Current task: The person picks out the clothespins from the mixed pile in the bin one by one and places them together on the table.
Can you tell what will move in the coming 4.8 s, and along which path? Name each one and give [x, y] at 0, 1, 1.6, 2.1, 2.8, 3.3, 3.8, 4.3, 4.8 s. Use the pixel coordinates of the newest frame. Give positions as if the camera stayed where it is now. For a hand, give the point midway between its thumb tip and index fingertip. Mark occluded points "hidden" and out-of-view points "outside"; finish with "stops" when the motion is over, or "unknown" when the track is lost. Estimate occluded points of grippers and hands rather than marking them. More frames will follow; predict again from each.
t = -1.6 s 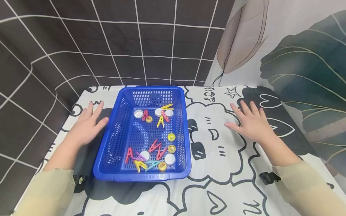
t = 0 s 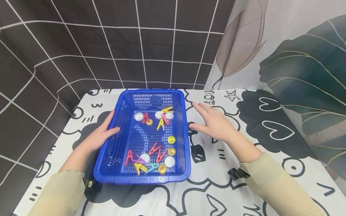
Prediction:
right hand: [194, 114] [171, 123] [160, 138] [158, 145] [153, 150] [149, 155] [150, 160] [152, 159] [152, 167]

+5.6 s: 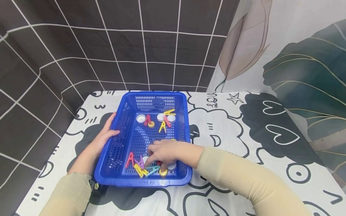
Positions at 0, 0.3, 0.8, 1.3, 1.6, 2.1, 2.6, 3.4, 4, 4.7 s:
teal clothespin: [154, 170] [154, 170] [154, 170] [154, 170] [154, 170] [153, 171] [152, 170] [149, 158] [163, 132] [203, 120]
right hand: [154, 171] [152, 171] [151, 171] [151, 169] [151, 170] [153, 173] [153, 171] [150, 157] [168, 133] [207, 119]

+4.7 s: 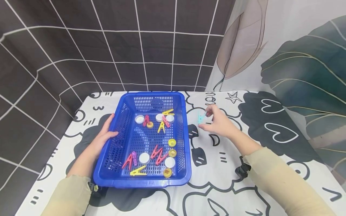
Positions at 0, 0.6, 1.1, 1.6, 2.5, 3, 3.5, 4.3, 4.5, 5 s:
teal clothespin: [201, 119] [211, 121] [212, 124] [211, 126] [208, 129] [208, 130] [207, 128] stops
right hand: [205, 119] [216, 119] [216, 124] [217, 129] [214, 136] [216, 134] [213, 134] [209, 135] [209, 135] [207, 119]

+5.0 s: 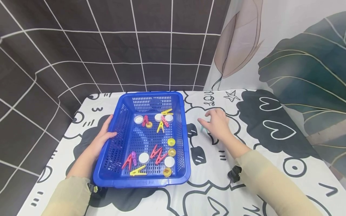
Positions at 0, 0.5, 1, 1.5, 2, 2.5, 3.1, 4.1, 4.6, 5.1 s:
right hand: [205, 118] [184, 119] [168, 131] [159, 145] [158, 159] [158, 163] [158, 164] [157, 164] [164, 164] [156, 164]

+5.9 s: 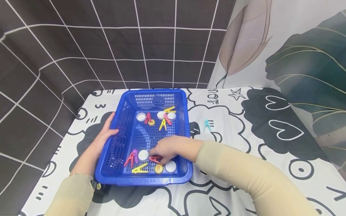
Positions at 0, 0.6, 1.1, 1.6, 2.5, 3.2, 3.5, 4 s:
red clothespin: [156, 160] [156, 161] [156, 161] [155, 158] [153, 153] [169, 127] [190, 121] [214, 119]
right hand: [158, 162] [160, 165] [160, 165] [157, 161] [155, 157] [171, 131] [192, 123] [216, 122]

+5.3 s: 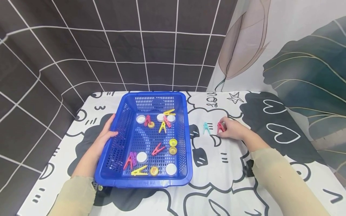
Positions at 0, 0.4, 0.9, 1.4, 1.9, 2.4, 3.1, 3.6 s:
right hand: [222, 130] [222, 122] [210, 116] [198, 114] [181, 124] [173, 132] [161, 140] [155, 144]

